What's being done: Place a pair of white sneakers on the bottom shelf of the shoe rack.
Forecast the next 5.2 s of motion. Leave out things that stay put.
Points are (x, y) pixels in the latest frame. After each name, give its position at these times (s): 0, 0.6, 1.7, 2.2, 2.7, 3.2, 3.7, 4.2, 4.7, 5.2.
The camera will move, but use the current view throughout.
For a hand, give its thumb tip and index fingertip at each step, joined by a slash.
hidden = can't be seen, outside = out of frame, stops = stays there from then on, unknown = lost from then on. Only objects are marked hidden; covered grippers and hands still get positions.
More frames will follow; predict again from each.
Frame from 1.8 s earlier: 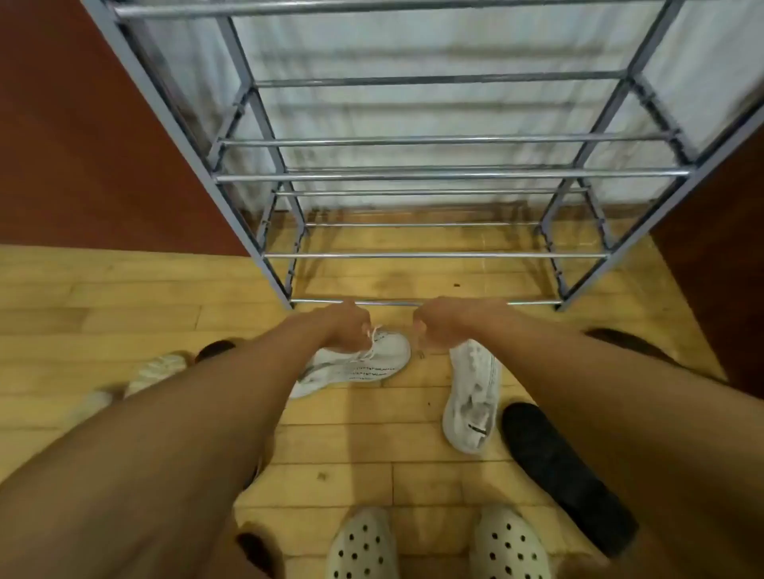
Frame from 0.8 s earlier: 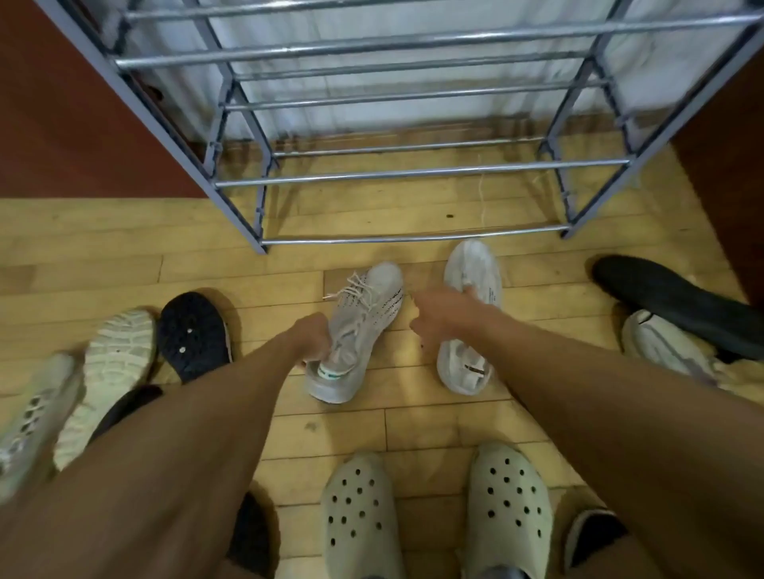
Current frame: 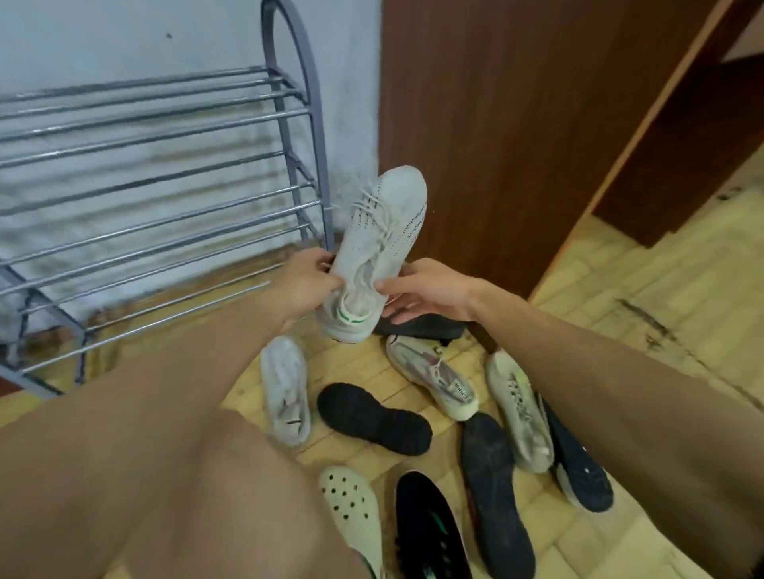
white knit sneaker with green heel stripe: (375, 251) (434, 374) (436, 411) (465, 430) (475, 406) (412, 419) (399, 395) (342, 383) (273, 309) (262, 281)
white knit sneaker with green heel stripe: (578, 463) (578, 463) (578, 463) (585, 448) (558, 411) (490, 432) (476, 435) (410, 368) (315, 309) (295, 279)
left hand: (343, 282)/(348, 263) (420, 431)/(420, 420) (407, 457)/(395, 436) (424, 470)/(417, 446) (437, 443)/(435, 427) (390, 458)/(377, 442) (402, 420)/(382, 411) (345, 411)/(322, 404) (278, 344)/(268, 344) (268, 315)/(269, 318)
right hand: (377, 291)/(373, 288) (456, 398)/(449, 404) (544, 470)/(542, 471) (561, 497)/(599, 487) (574, 444)/(547, 442) (517, 466)/(521, 468) (496, 487)/(506, 482) (445, 405)/(445, 382) (343, 332)/(347, 324) (319, 301)/(319, 295)

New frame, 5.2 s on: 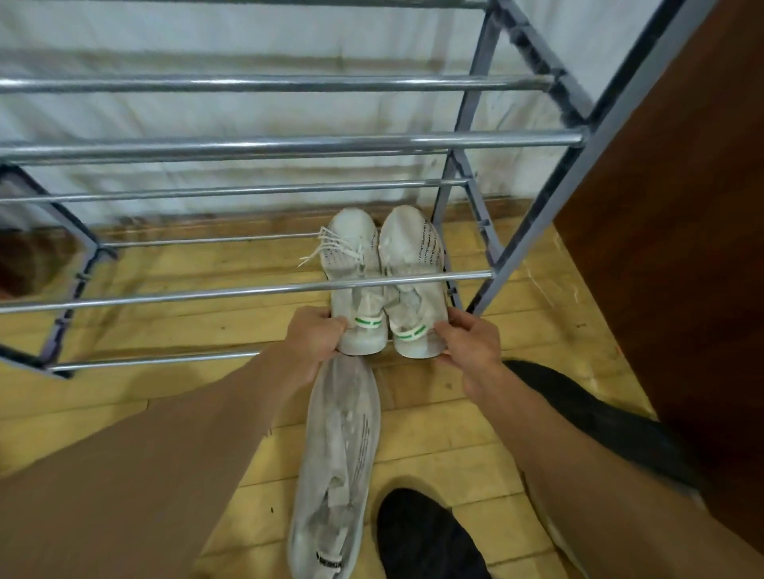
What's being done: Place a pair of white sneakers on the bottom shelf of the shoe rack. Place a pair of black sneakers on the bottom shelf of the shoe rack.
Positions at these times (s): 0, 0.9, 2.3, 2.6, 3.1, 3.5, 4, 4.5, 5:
black sneaker with gray pattern: (430, 543) (430, 543) (444, 523) (440, 510) (480, 513) (530, 247) hidden outside outside
left hand: (346, 322)/(347, 322) (460, 540)/(456, 524) outside outside outside unknown
right hand: (436, 325)/(438, 310) (612, 548)/(585, 518) outside outside outside unknown

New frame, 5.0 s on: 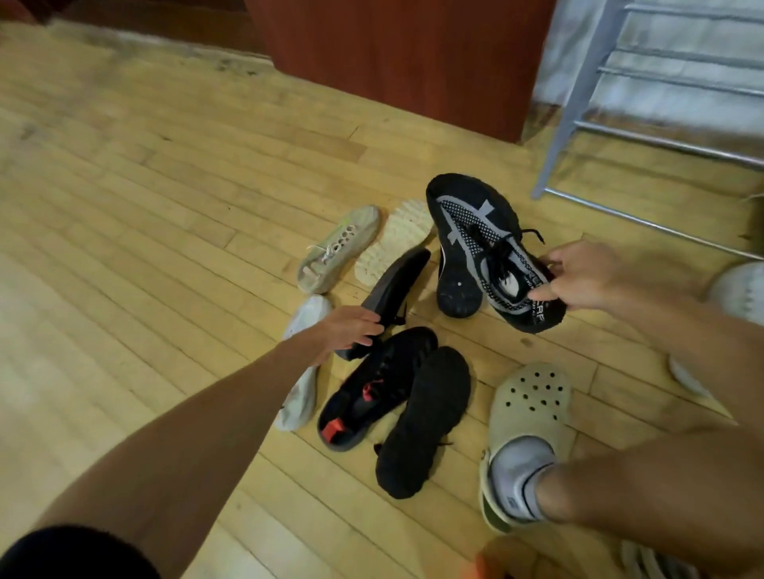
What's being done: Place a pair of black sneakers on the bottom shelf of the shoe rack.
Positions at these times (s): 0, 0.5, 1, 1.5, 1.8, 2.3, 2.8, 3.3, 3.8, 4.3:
black sneaker with gray pattern: (493, 251) (506, 254) (509, 276) (527, 282) (527, 280) (534, 292) (518, 294) (516, 270) (667, 244) (733, 233)
black sneaker with gray pattern: (423, 420) (423, 420) (425, 421) (412, 384) (404, 338) (410, 356) (408, 360) (421, 368) (543, 254) (639, 195)
left hand: (379, 328)/(381, 322) (359, 338)/(346, 308) (439, 396)/(413, 379) (423, 370)/(408, 338) (419, 349)/(417, 312) (369, 368)/(368, 353) (367, 388)/(356, 368) (392, 387)/(389, 388) (500, 274)/(508, 273) (612, 218)/(601, 223)
right hand: (528, 298)/(532, 269) (523, 290)/(536, 280) (531, 315)/(539, 299) (542, 307)/(552, 296) (540, 308)/(548, 297) (541, 319)/(550, 308) (539, 327)/(541, 312) (529, 308)/(534, 293) (701, 272)/(712, 272) (731, 252)/(744, 254)

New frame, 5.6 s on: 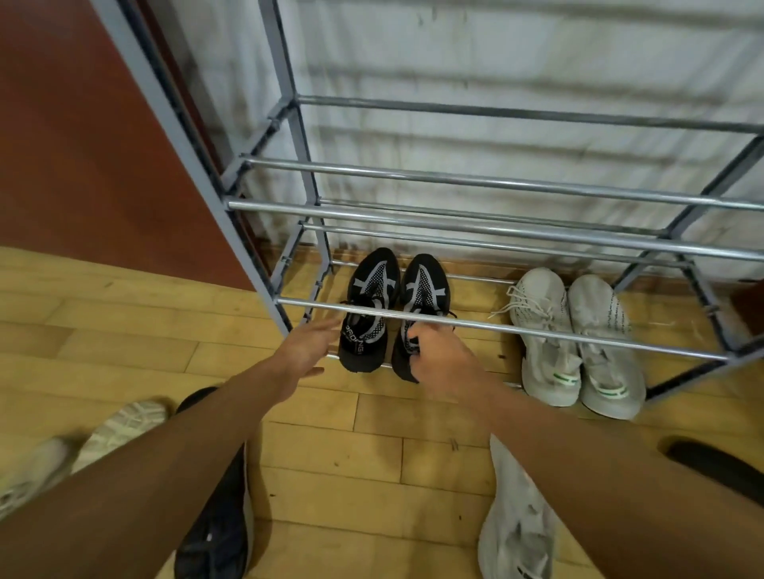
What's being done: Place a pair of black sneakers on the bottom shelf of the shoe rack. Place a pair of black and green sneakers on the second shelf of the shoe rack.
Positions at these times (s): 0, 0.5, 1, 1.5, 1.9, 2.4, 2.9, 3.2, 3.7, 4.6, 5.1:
black and green sneaker with white sole: (215, 495) (215, 495) (215, 495) (212, 491) (203, 498) (211, 534) (214, 531) (197, 569) (387, 455) outside outside
left hand: (342, 324)/(341, 317) (208, 416)/(228, 402) (170, 523)/(180, 517) (208, 545)/(196, 550) (203, 571)/(173, 540) outside/(130, 558) outside outside (244, 573)/(209, 527) outside outside
right hand: (414, 359)/(408, 333) (297, 466)/(292, 439) (327, 533)/(318, 512) (352, 499)/(338, 479) (351, 543)/(337, 512) (314, 566)/(305, 538) (349, 541)/(352, 531) (346, 577)/(351, 553) outside outside outside

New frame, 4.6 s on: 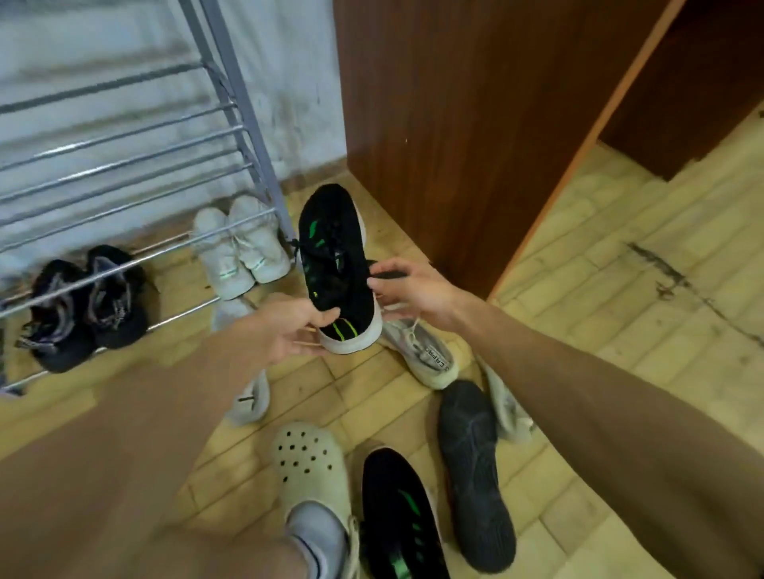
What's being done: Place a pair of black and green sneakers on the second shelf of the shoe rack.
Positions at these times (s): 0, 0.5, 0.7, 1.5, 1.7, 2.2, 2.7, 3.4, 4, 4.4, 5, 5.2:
black and green sneaker with white sole: (337, 267) (342, 356) (351, 375) (313, 387) (309, 381) (298, 383) (282, 387) (173, 285) (142, 207) (161, 197) stops
black and green sneaker with white sole: (401, 519) (401, 519) (401, 519) (407, 492) (395, 449) (393, 447) (387, 451) (285, 275) (216, 207) (227, 193) (219, 184) (216, 181)
left hand: (341, 320)/(339, 315) (334, 409)/(331, 397) (341, 418)/(335, 409) (303, 427)/(293, 421) (299, 415)/(286, 412) (291, 416)/(279, 412) (272, 425)/(262, 420) (164, 323)/(150, 327) (139, 232)/(127, 228) (159, 221)/(151, 216) (148, 228)/(150, 229) (156, 252)/(140, 256)
right hand: (368, 287)/(367, 280) (475, 441)/(469, 446) (413, 501)/(421, 471) (407, 448)/(411, 449) (404, 405)/(400, 396) (381, 523)/(416, 453) (406, 499)/(406, 481) (304, 311)/(296, 297) (214, 201)/(226, 200) (239, 185)/(244, 178) (247, 208)/(242, 198) (266, 255)/(265, 240)

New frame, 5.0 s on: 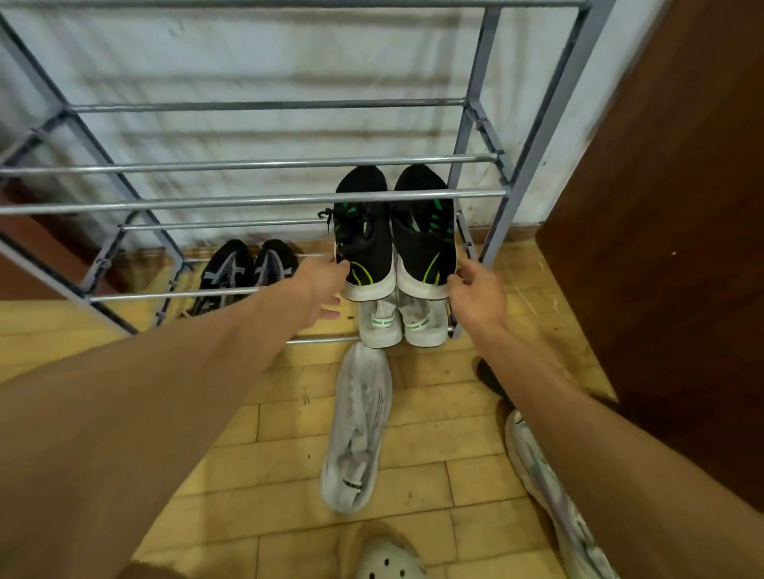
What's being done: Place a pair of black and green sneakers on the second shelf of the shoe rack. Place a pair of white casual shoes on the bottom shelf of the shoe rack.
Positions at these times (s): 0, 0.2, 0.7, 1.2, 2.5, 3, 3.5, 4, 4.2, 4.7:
white casual shoe with black lettering: (357, 427) (357, 427) (357, 427) (343, 434) outside outside outside outside outside outside
left hand: (346, 264)/(342, 260) (346, 296)/(324, 288) (331, 446)/(337, 451) (312, 440)/(324, 430) outside outside outside outside outside outside
right hand: (452, 276)/(447, 259) (452, 338)/(452, 316) (401, 427)/(423, 402) (327, 478)/(335, 478) outside outside outside outside outside outside

